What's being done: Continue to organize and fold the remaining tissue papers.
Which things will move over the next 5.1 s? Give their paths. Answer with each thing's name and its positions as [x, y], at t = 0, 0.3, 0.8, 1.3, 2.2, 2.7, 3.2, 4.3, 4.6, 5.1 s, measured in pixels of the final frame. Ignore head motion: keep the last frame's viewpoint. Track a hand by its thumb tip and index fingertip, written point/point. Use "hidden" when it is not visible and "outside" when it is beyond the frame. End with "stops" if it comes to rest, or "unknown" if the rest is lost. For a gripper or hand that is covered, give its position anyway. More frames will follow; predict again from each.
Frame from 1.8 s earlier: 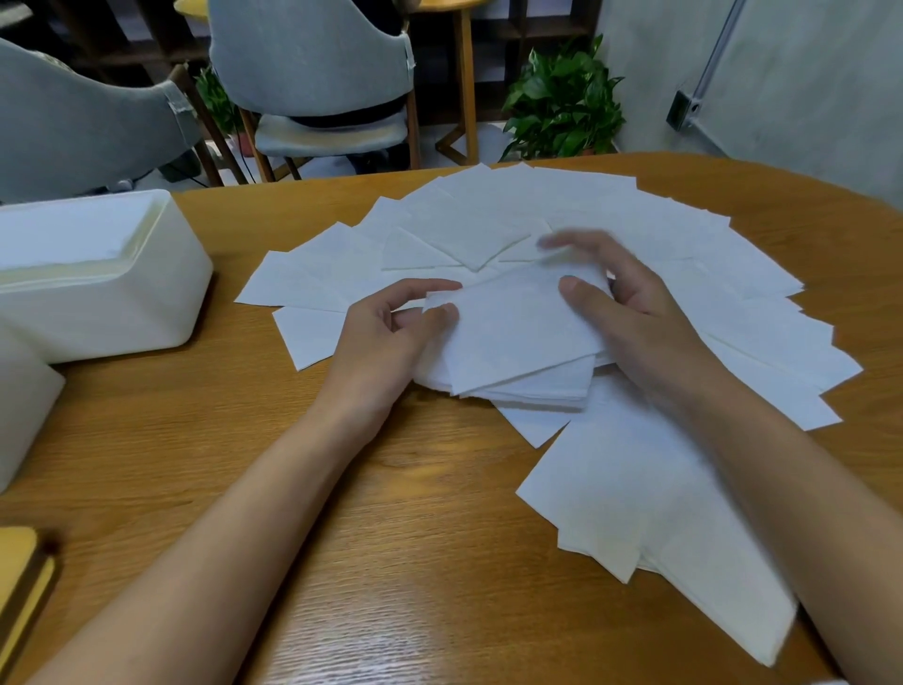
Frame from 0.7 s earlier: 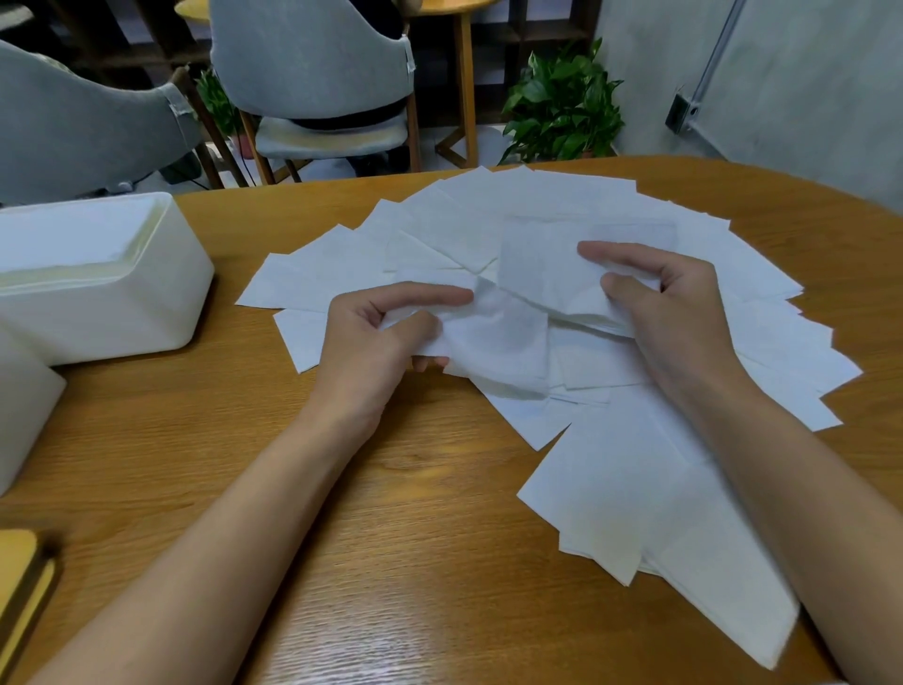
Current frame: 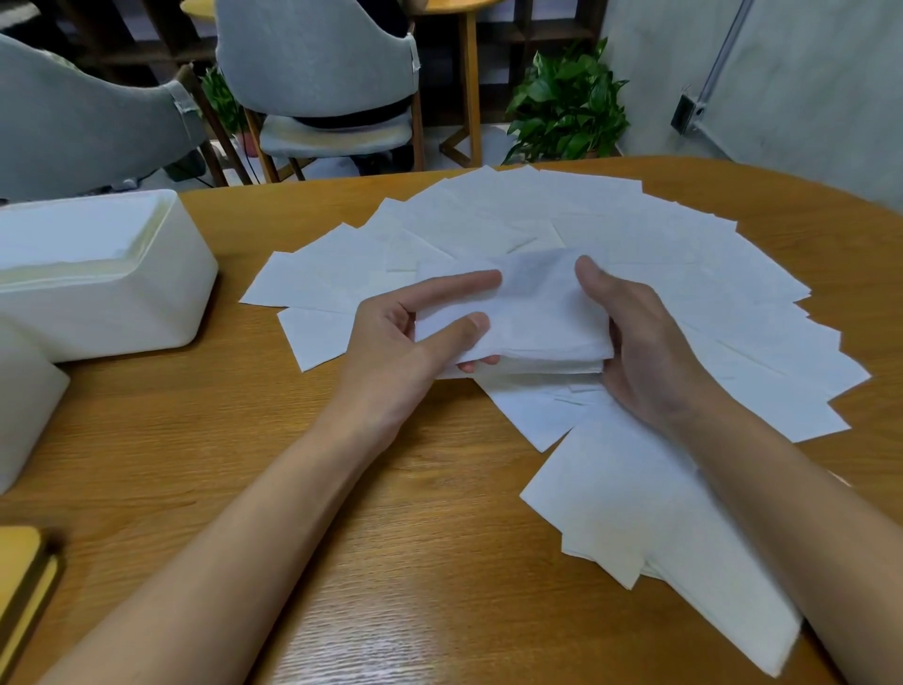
stack of white tissues: [516, 311] [517, 317] [516, 316] [553, 290] [538, 295] [517, 336] [518, 321] [537, 300] [539, 298] [528, 304]
white folded tissue: [605, 486] [605, 486] [605, 486] [605, 486] [521, 428] [514, 327] hidden hidden hidden hidden
white folded tissue: hidden hidden hidden hidden [624, 502] [624, 502] [624, 502] [624, 494] [603, 490] [558, 437]
left hand: [480, 321]/[490, 281] [480, 321]/[494, 291] [479, 304]/[447, 250] [558, 412]/[546, 389] [471, 383]/[523, 378] [458, 314]/[489, 276] [476, 301]/[460, 257] [598, 458]/[588, 446] [543, 424]/[541, 412] [478, 373]/[498, 368]
right hand: [575, 265]/[529, 284] [548, 299]/[534, 246] [548, 303]/[558, 225] [584, 301]/[557, 272] [572, 287]/[545, 279] [561, 281]/[521, 250] [546, 308]/[566, 200] [575, 305]/[547, 276] [577, 306]/[549, 275] [573, 287]/[540, 283]

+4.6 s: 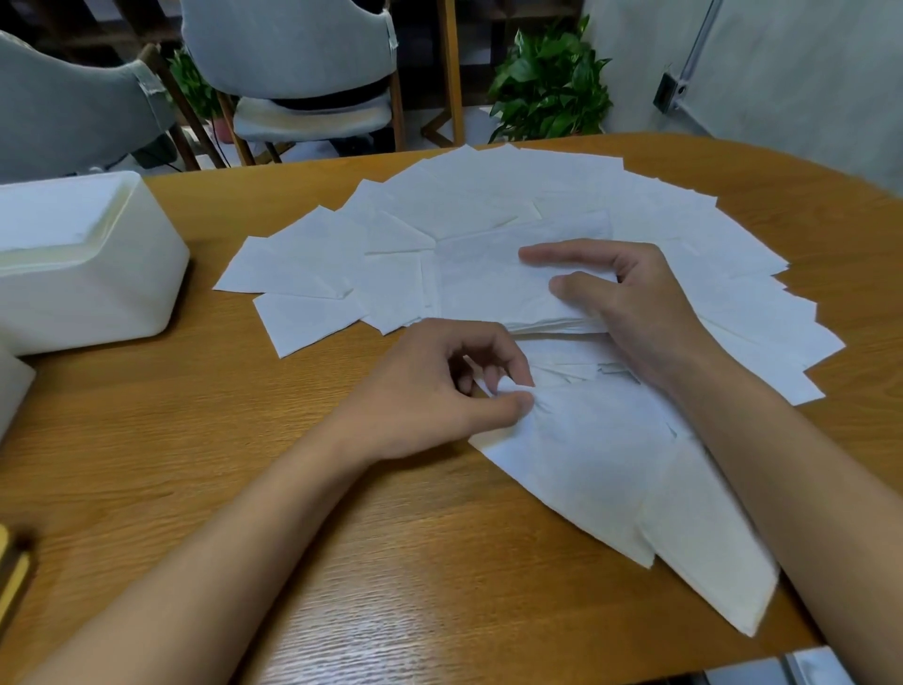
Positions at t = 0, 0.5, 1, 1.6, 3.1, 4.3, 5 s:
stack of white tissues: [519, 275] [508, 282] [506, 301] [508, 289] [507, 264] [496, 292] [606, 274]
white folded tissue: [578, 459] [533, 408] [487, 291] hidden hidden hidden hidden
white folded tissue: hidden [591, 432] [591, 432] [591, 432] [526, 308] hidden hidden
white folded tissue: [711, 534] [711, 534] [711, 534] [711, 534] [711, 534] [711, 534] [744, 527]
left hand: [525, 402]/[522, 389] [459, 353]/[478, 347] [424, 293]/[448, 268] [462, 284]/[432, 236] [472, 303]/[479, 293] [466, 299]/[431, 224] [691, 551]/[703, 477]
right hand: [557, 283]/[528, 252] [553, 263]/[519, 260] [547, 260]/[515, 259] [532, 284]/[560, 167] [581, 220]/[524, 286] [536, 287]/[508, 259] [639, 282]/[619, 256]

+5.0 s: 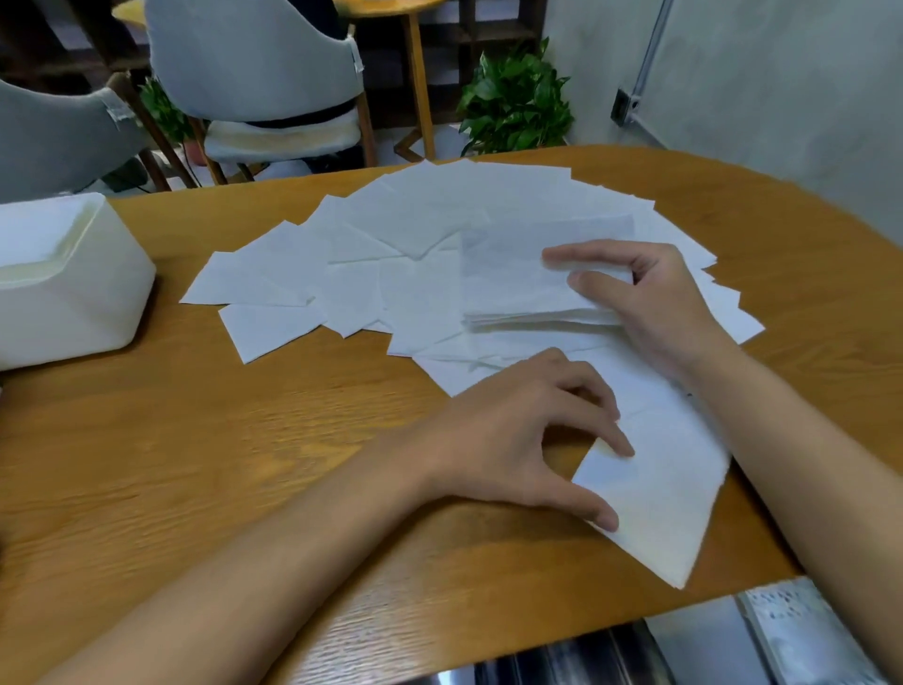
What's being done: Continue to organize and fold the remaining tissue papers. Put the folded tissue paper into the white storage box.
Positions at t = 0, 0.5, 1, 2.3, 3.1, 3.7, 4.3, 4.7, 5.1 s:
stack of white tissues: [543, 273] [523, 278] [512, 279] [400, 353] [128, 420] outside outside outside outside
white folded tissue: [656, 487] [596, 374] [493, 302] hidden hidden hidden hidden hidden hidden
left hand: [617, 515]/[630, 449] [524, 360]/[527, 360] [441, 251]/[434, 320] [355, 370]/[330, 304] [41, 376]/outside outside outside outside outside
right hand: [573, 278]/[552, 255] [570, 265]/[536, 274] [535, 286]/[530, 304] [430, 360]/[446, 236] [180, 421]/[116, 351] outside outside outside outside

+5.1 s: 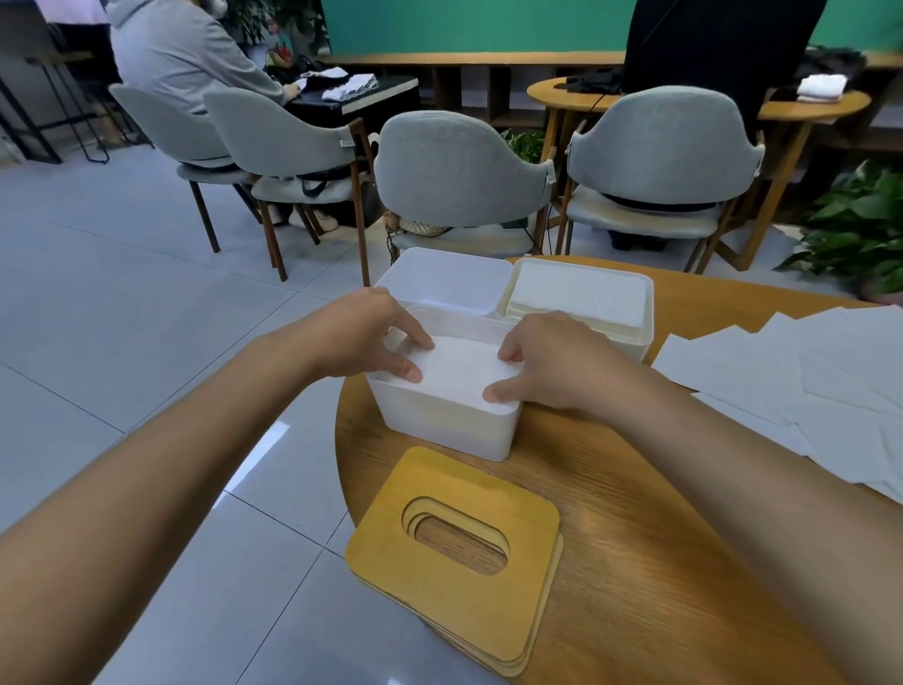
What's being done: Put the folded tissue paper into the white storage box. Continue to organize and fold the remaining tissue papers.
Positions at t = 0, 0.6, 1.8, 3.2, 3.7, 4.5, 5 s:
left hand: [419, 369]/[435, 334] [445, 351]/[460, 330] outside outside outside outside outside
right hand: [484, 392]/[511, 365] [522, 371]/[530, 328] outside outside outside outside outside

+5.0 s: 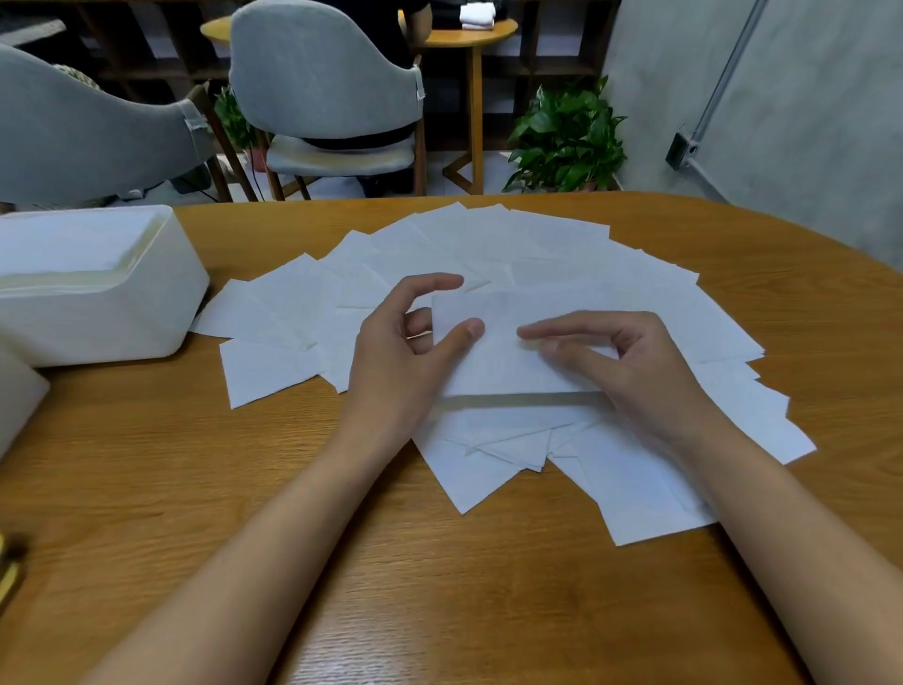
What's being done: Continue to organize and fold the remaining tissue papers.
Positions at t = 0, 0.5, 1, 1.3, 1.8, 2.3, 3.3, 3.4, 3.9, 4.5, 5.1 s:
thin stack of white tissues: [525, 342] [559, 315] [546, 341] [525, 358] [527, 359] [552, 329] [549, 325] [552, 320] [549, 350] [530, 351] [559, 324]
white folded tissue: [522, 419] [551, 392] [522, 351] [519, 363] hidden hidden hidden hidden hidden hidden hidden
white folded tissue: hidden hidden hidden hidden [509, 442] [522, 427] [500, 350] [499, 345] [514, 336] hidden hidden
white folded tissue: hidden hidden hidden hidden hidden hidden hidden hidden hidden [542, 435] [540, 415]
left hand: [479, 321]/[460, 281] [526, 418]/[528, 398] [476, 319]/[478, 324] [479, 326]/[480, 323] [486, 322]/[483, 295] [564, 464]/[536, 401] [479, 315]/[498, 336] [475, 311]/[497, 328] [480, 331]/[468, 286] [499, 330]/[475, 276] [557, 469]/[539, 413]
right hand: [544, 345]/[527, 319] [582, 321]/[563, 293] [588, 314]/[550, 331] [549, 337]/[537, 327] [544, 330]/[568, 254] [577, 326]/[554, 299] [588, 307]/[534, 313] [554, 334]/[535, 323] [568, 329]/[557, 311] [544, 333]/[573, 255] [580, 330]/[558, 303]

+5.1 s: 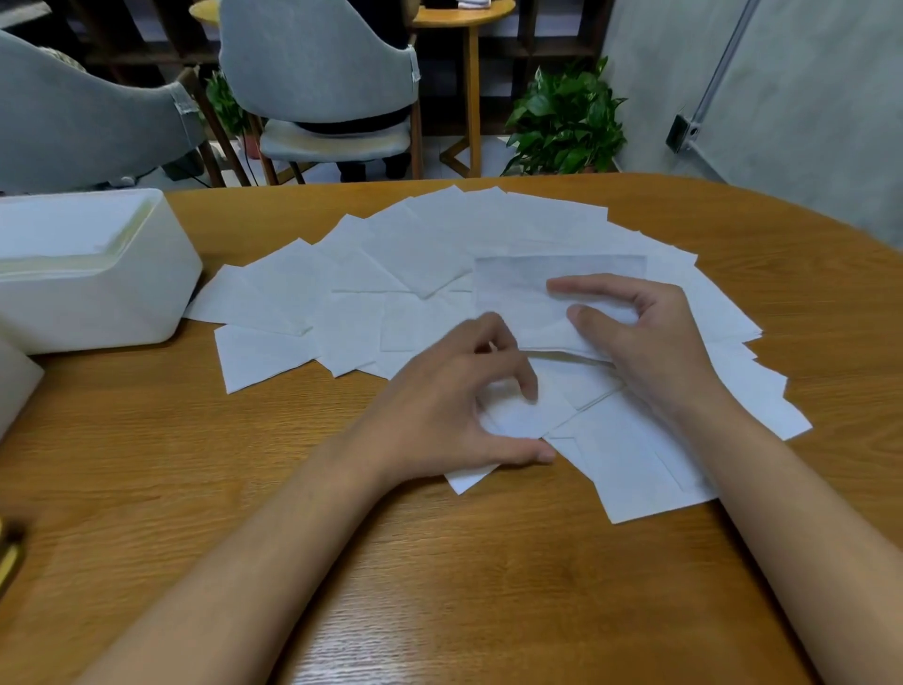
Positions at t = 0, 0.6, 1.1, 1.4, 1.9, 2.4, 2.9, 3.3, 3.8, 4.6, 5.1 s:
thin stack of white tissues: [556, 305] [550, 307] [532, 313] [525, 320] [527, 317] [565, 294] [564, 298] [568, 286] [558, 304] [518, 338] [517, 343]
white folded tissue: [536, 395] [542, 374] [518, 327] [520, 333] hidden hidden hidden hidden hidden hidden hidden
white folded tissue: hidden hidden hidden hidden hidden [487, 363] [471, 357] [480, 326] [509, 304] hidden hidden
left hand: [553, 449]/[536, 394] [517, 374]/[521, 382] [451, 280]/[465, 300] [475, 307]/[458, 279] [482, 298]/[446, 253] [514, 393]/[505, 356] [459, 385]/[489, 357] [451, 326]/[468, 317] [486, 326]/[471, 248] [483, 317]/[468, 264] [475, 313]/[473, 283]
right hand: [576, 311]/[554, 284] [567, 299]/[547, 291] [566, 298]/[543, 314] [545, 315]/[538, 294] [548, 305]/[582, 219] [586, 303]/[560, 275] [586, 305]/[560, 277] [573, 290]/[554, 271] [570, 290]/[568, 289] [536, 328]/[546, 242] [535, 344]/[515, 327]

